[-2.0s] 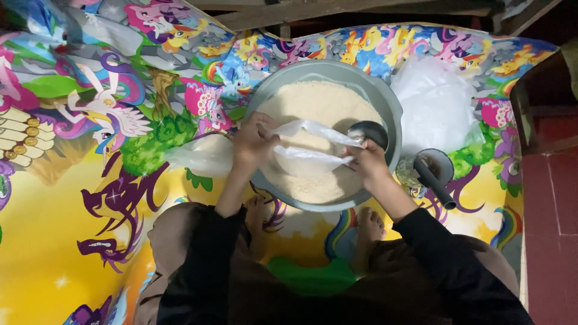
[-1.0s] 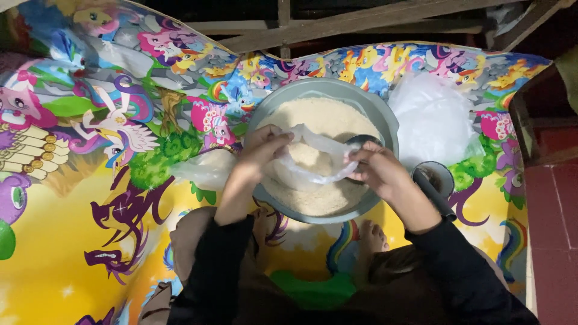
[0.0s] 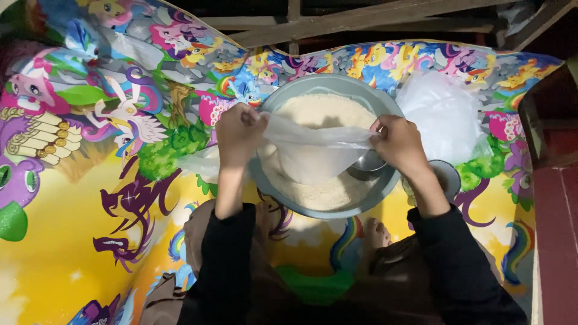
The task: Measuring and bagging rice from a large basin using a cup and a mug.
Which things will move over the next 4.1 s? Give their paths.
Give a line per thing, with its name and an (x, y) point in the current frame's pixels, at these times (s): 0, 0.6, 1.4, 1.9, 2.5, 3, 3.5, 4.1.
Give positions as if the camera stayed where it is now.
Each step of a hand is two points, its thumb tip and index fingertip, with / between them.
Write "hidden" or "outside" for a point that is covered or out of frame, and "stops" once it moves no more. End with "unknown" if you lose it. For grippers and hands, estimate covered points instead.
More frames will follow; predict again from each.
clear plastic bag of rice: (313, 152) (316, 142) (320, 145) (322, 147) (320, 145) (321, 141) (323, 144) (318, 151)
left hand: (265, 117)/(258, 121) (277, 118)/(260, 109) (268, 123)/(276, 118) (266, 126)/(274, 113) (296, 150)/(278, 124) (272, 129)/(274, 129) (284, 146)/(281, 147) (269, 150)/(268, 142)
right hand: (374, 140)/(371, 135) (374, 122)/(377, 119) (409, 114)/(410, 109) (391, 146)/(399, 123) (389, 116)/(388, 122) (406, 103)/(407, 108) (355, 168)/(361, 145) (349, 144)/(358, 151)

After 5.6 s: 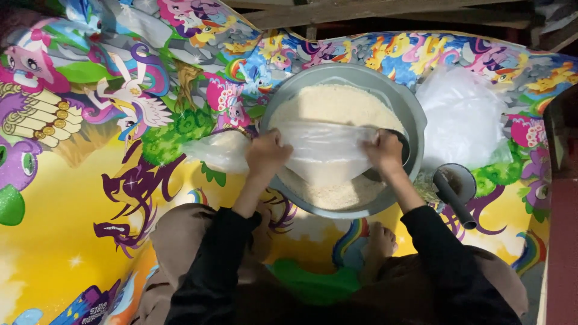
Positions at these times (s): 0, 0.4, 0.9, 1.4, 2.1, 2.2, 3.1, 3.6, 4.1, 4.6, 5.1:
clear plastic bag of rice: (325, 155) (321, 155) (319, 162) (319, 164) (323, 159) (325, 159) (335, 152) (338, 114) (352, 105) (342, 152) (306, 176)
left hand: (284, 149)/(276, 151) (316, 178)/(314, 131) (297, 157)/(297, 155) (292, 154)/(291, 154) (323, 169)/(327, 142) (324, 165)/(329, 143) (335, 142)/(322, 152) (319, 105)/(325, 111) (326, 98)/(334, 90) (327, 131)/(340, 155) (287, 150)/(294, 166)
right hand: (365, 141)/(373, 147) (321, 176)/(327, 140) (339, 158)/(345, 160) (339, 155)/(348, 157) (339, 177)/(339, 143) (342, 171)/(341, 146) (342, 144)/(343, 141) (356, 124)/(358, 128) (364, 128)/(341, 136) (350, 126)/(338, 125) (343, 126)/(338, 118)

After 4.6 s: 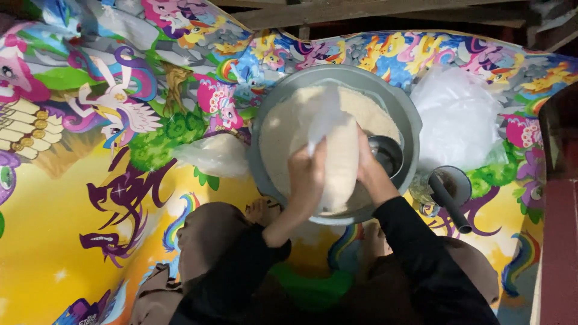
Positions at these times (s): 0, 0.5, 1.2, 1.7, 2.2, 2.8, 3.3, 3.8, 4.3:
clear plastic bag of rice: (334, 158) (297, 185) (183, 188) (205, 191) (209, 194) (208, 191) (212, 188) (229, 184) (229, 184)
steel measuring cup: (386, 155) (386, 155) (386, 155) (386, 155) (386, 155) (386, 155) (386, 155) (386, 155) (421, 156)
left hand: (321, 136)/(334, 159) (280, 155)/(288, 171) (148, 176)/(164, 178) (197, 197)/(195, 188) (210, 182)/(208, 182) (216, 189)/(192, 200) (218, 190)/(197, 192) (291, 159)/(277, 152) (357, 156)/(354, 129)
right hand: (347, 128)/(335, 127) (339, 127)/(334, 119) (371, 139)/(360, 133) (377, 136)/(366, 133) (381, 135)/(371, 136) (379, 138)/(370, 139) (382, 138)/(372, 139) (403, 139)/(392, 139) (411, 168)/(414, 160)

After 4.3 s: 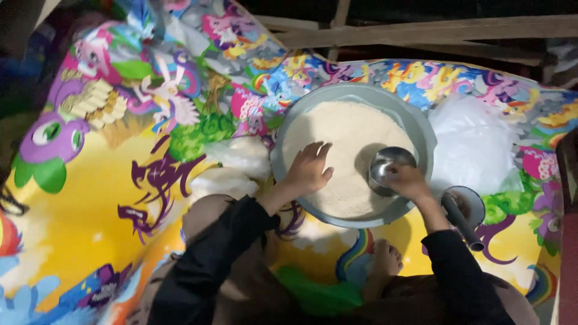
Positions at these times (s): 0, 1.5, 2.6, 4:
steel measuring cup: (391, 169) (278, 165) (301, 166) (300, 168)
green and white marbled mug: (461, 208) (461, 208) (461, 208) (434, 193)
dark gray leveling pipe: (462, 223) (436, 207) (424, 164) (411, 158)
left hand: (331, 170)/(327, 145) (261, 171)/(262, 177) (287, 166)/(284, 165) (285, 166)/(280, 157)
right hand: (384, 180)/(387, 174) (434, 232)/(448, 228) (422, 177)/(418, 180) (428, 203)/(424, 212)

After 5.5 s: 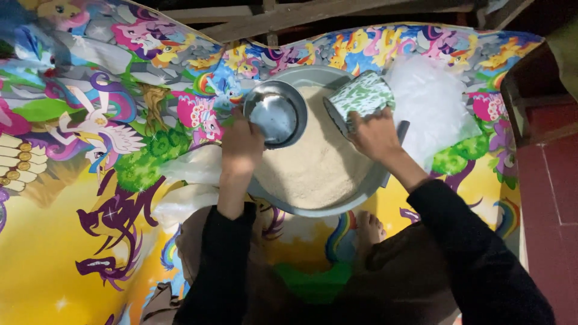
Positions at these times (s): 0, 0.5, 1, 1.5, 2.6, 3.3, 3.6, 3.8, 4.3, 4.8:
steel measuring cup: (275, 114) (275, 114) (277, 119) (279, 125) (274, 141) (304, 184) (313, 185) (318, 177) (325, 157) (257, 148)
green and white marbled mug: (360, 102) (331, 86) (317, 113) (317, 144) (351, 142) (372, 130) (378, 127) (380, 126) (383, 115) (387, 112)
left hand: (252, 125)/(248, 123) (249, 127)/(241, 114) (252, 127)/(246, 116) (255, 132)/(245, 120) (254, 142)/(251, 144) (283, 182)/(285, 165) (292, 185)/(293, 166) (299, 172)/(297, 160) (304, 157)/(301, 148) (235, 154)/(236, 152)
right hand: (352, 135)/(356, 117) (327, 115)/(326, 112) (310, 151)/(312, 143) (326, 173)/(318, 156) (367, 152)/(375, 159) (389, 145)/(396, 149) (394, 143)/(398, 142) (398, 143)/(400, 142) (399, 134)/(404, 136) (404, 131)/(407, 131)

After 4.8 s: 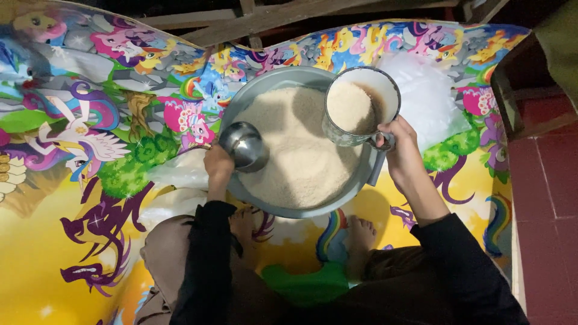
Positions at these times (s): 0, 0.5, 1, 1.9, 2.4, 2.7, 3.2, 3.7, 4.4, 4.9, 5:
steel measuring cup: (243, 147) (268, 143) (298, 158) (290, 159) stops
green and white marbled mug: (361, 107) (359, 106) (350, 91) (307, 107) (314, 110) (311, 100) (300, 89) (297, 79) (294, 73) stops
left hand: (222, 154)/(223, 152) (255, 144)/(251, 139) (280, 157)/(280, 156) (259, 72)/(281, 104) (279, 76)/(295, 95) (278, 67)/(293, 88) (265, 69)/(275, 70) (265, 70)/(259, 59) (262, 74)/(255, 46) (260, 80)/(254, 45) (260, 80)/(254, 44)
right hand: (380, 125)/(384, 124) (378, 123)/(381, 122) (371, 109)/(377, 111) (333, 127)/(347, 130) (354, 99)/(344, 123) (346, 85)/(352, 97) (338, 88)/(342, 88) (336, 85)/(335, 85) (337, 88)/(333, 81) (335, 89)/(327, 79) (335, 89)/(327, 80)

